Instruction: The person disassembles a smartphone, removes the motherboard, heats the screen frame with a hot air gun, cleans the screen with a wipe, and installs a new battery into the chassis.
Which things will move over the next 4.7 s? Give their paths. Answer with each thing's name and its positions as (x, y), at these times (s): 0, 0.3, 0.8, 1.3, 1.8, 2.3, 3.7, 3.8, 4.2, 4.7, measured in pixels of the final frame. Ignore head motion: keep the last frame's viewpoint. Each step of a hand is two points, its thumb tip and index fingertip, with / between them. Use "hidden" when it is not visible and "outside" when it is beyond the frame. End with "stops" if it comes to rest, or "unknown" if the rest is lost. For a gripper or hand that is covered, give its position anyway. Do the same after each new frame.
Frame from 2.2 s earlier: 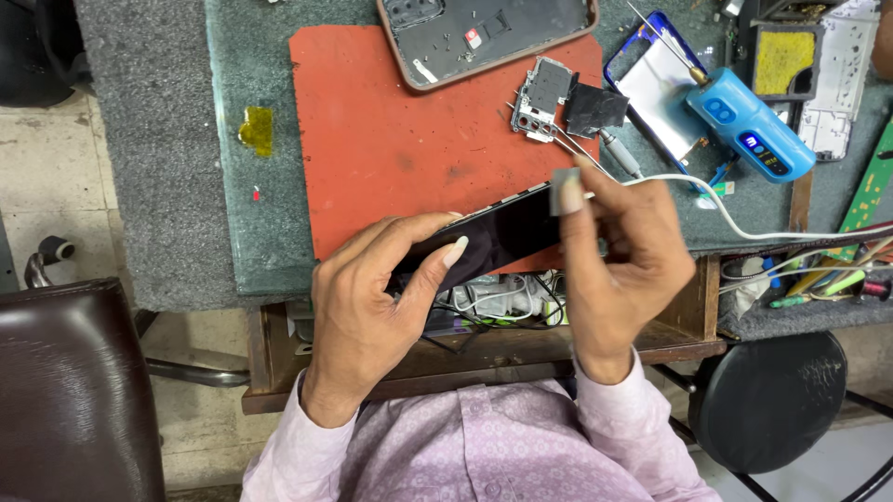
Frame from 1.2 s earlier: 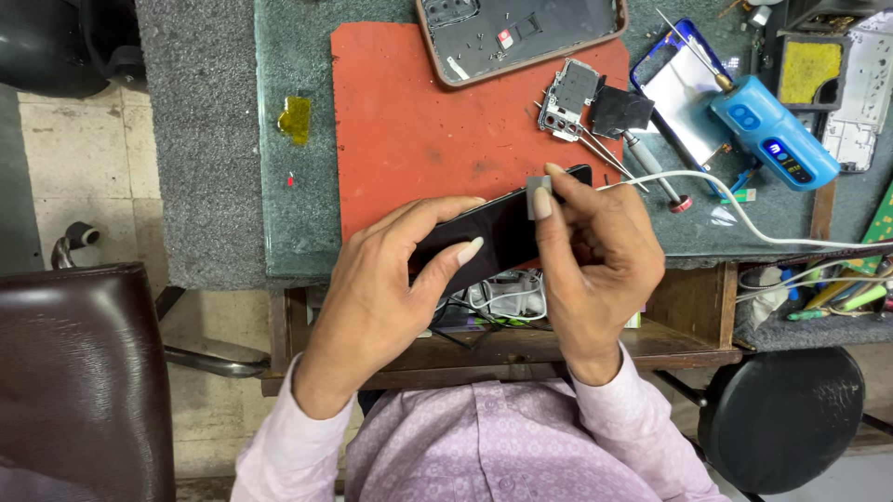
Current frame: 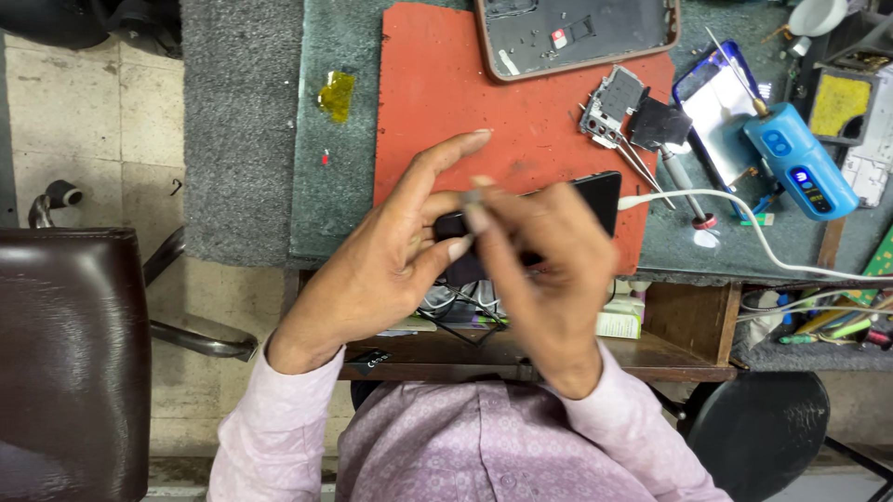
black smartphone with open back: (530, 230) (512, 230) (540, 216) (527, 219) (517, 225) (534, 215) (527, 192) stops
small grey metal blade: (473, 208) (523, 192) (458, 213) (483, 208) (585, 187) (691, 170) (604, 231) stops
left hand: (461, 252)/(472, 136) (453, 257)/(458, 120) (444, 260)/(444, 115) (444, 261)/(439, 119) (439, 264)/(441, 118) (458, 242)/(481, 124) (444, 244)/(455, 163) (445, 246)/(454, 161) (443, 243)/(454, 162) (437, 244)/(453, 165)
right hand: (479, 220)/(485, 192) (523, 196)/(534, 165) (468, 223)/(472, 194) (481, 209)/(491, 193) (585, 177)/(601, 165) (691, 167)/(703, 158) (606, 239)/(616, 218) (609, 237)/(618, 218) (604, 235)/(611, 215) (606, 229)/(617, 213)

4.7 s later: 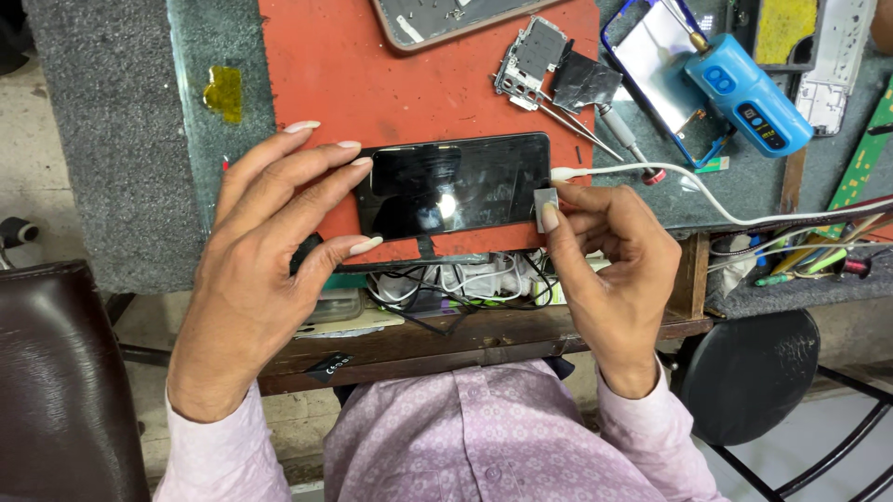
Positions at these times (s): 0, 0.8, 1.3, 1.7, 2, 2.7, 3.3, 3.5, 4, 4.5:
black smartphone with open back: (453, 185) (452, 188) (452, 188) (451, 192) (447, 188) (450, 184) (450, 184) (450, 184) (450, 184) (442, 169)
small grey metal blade: (547, 208) (401, 231) (425, 227) (466, 222) (376, 233) (594, 218) (604, 216) (602, 203) (579, 225) hidden
left hand: (368, 251)/(366, 165) (344, 227)/(360, 170) (342, 231)/(361, 179) (340, 229)/(359, 179) (330, 227)/(353, 176) (329, 182)/(323, 130) (320, 177)/(325, 133) (320, 166)/(328, 130) (312, 179)/(325, 131) (416, 223)/(366, 109)
right hand: (543, 209)/(552, 190) (415, 245)/(417, 220) (430, 235)/(431, 212) (468, 224)/(475, 199) (395, 251)/(393, 226) (604, 232)/(608, 214) (612, 233)/(628, 206) (613, 214)/(626, 190) (607, 262)/(593, 217) (711, 88)/(718, 45)

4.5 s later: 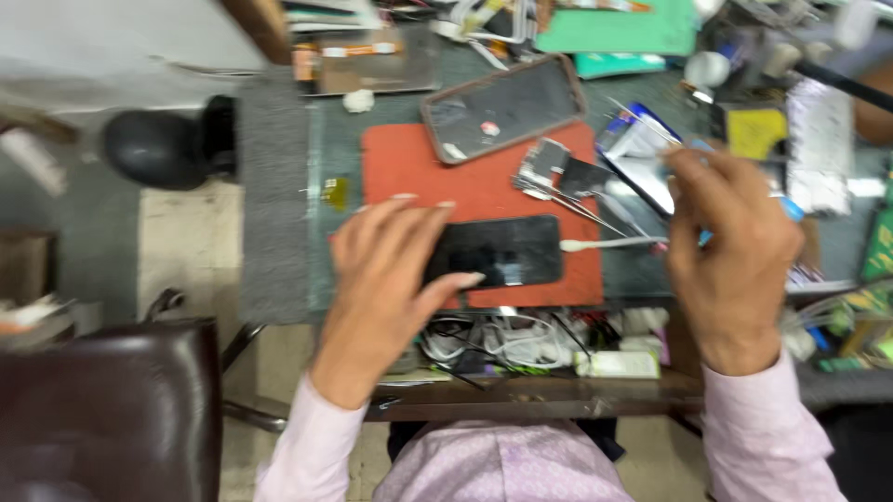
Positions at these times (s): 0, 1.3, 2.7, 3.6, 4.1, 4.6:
black smartphone with open back: (491, 252) (510, 272) (588, 227) (540, 249) (525, 251) (522, 254)
left hand: (469, 285)/(441, 211) outside outside outside unknown
right hand: (677, 197)/(669, 171) (545, 313)/(550, 300) (616, 283)/(644, 258) (584, 311)/(612, 287) (571, 304)/(593, 295) (587, 302)/(604, 311)

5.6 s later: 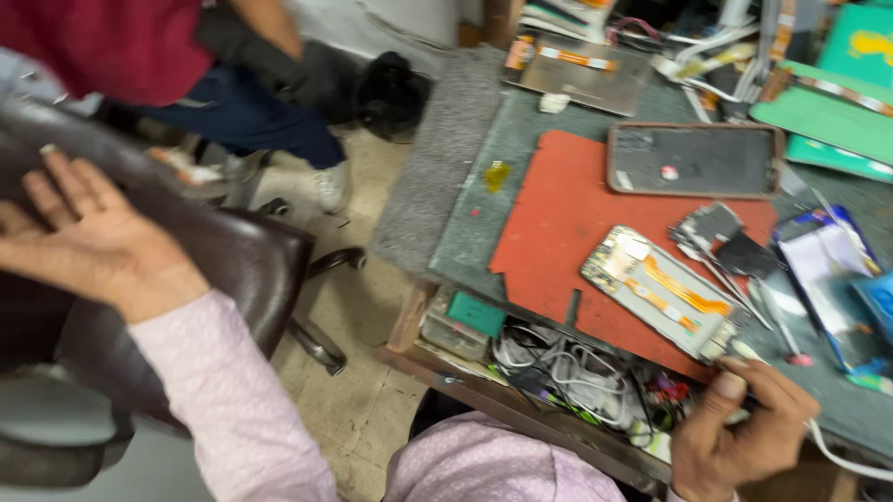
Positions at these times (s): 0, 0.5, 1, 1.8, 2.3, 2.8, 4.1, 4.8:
black smartphone with open back: (661, 296) (662, 285) (643, 282) (633, 292) stops
red and white battery package with black tray: hidden hidden hidden (868, 167) outside outside outside outside
right hand: (732, 381)/(731, 382) (722, 373)/(724, 376) (722, 347)/(740, 346) (880, 222)/(878, 194) outside (885, 133)/outside outside (865, 140)/outside

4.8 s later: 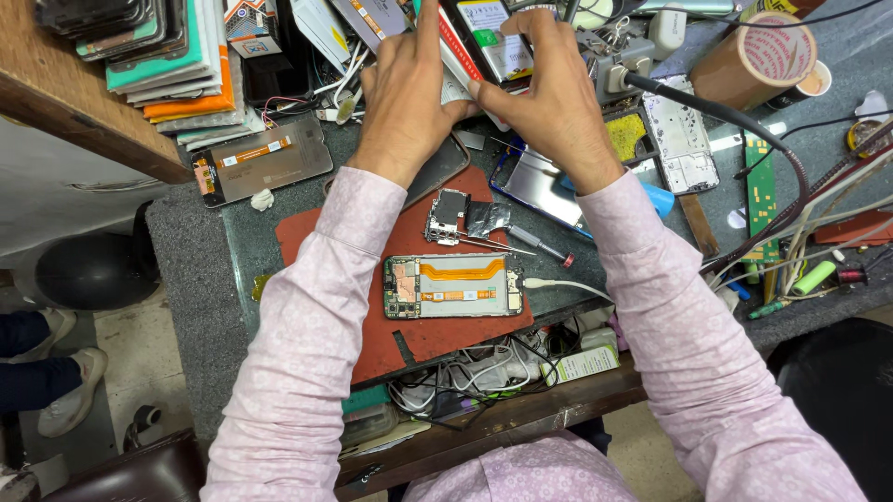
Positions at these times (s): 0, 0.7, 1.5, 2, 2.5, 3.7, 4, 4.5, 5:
red and white battery package with black tray: (486, 45) (484, 53) (467, 129) stops
silver Vivo battery: (455, 89) (399, 124) (424, 258) (437, 307) (449, 314) (429, 319) (441, 288) (437, 281) (440, 280)
left hand: (476, 115)/outside (392, 109)/(310, 12) (407, 245)/(370, 205) (389, 282)/(394, 265) (402, 295)/(380, 246) (385, 317)/(361, 270) (361, 319)/(346, 292) (418, 320)/(395, 282) (418, 314)/(395, 269)
right hand: (480, 90)/(514, 27) (472, 98)/(508, 27) (450, 262)/(450, 231) (472, 304)/(458, 270) (484, 314)/(471, 275) (450, 353)/(428, 287) (467, 322)/(454, 259) (464, 317)/(449, 258) (460, 319)/(451, 260)

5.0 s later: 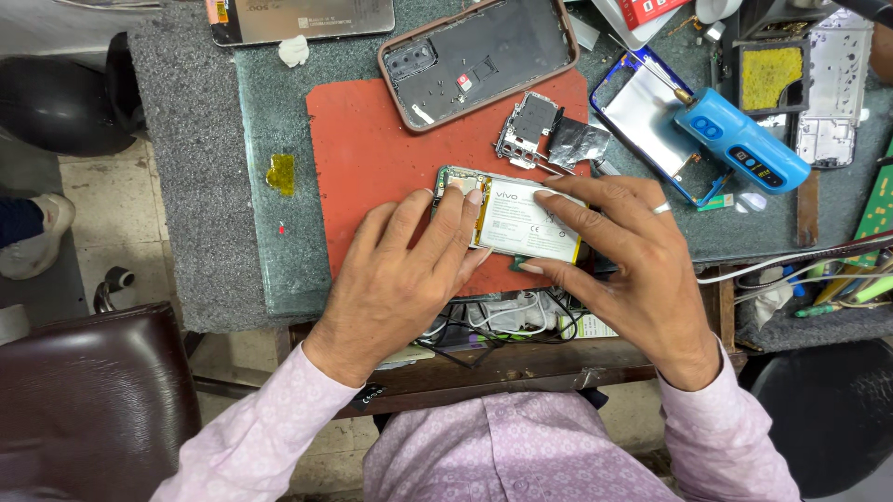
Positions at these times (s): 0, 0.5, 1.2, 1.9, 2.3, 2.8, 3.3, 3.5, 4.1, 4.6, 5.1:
black smartphone with open back: (513, 216) (522, 214) (517, 214) (524, 230) (527, 228) (548, 239) (544, 238) (546, 258) (512, 213) (513, 195) (521, 202)
left hand: (480, 251)/(465, 191) (481, 257)/(466, 198) (491, 255)/(461, 208) (485, 267)/(463, 203) (490, 268)/(464, 210) (470, 281)/(478, 201) (475, 242)/(468, 214) (474, 249)/(468, 225) (448, 177)/(440, 158) (432, 158)/(416, 125) (441, 159)/(405, 129)
right hand: (532, 269)/(543, 195) (533, 270)/(542, 198) (530, 272)/(537, 202) (533, 273)/(532, 214) (528, 285)/(536, 217) (545, 258)/(544, 214) (565, 250)/(542, 213) (574, 267)/(546, 233) (624, 264)/(613, 209) (648, 259)/(641, 219) (632, 250)/(626, 225)

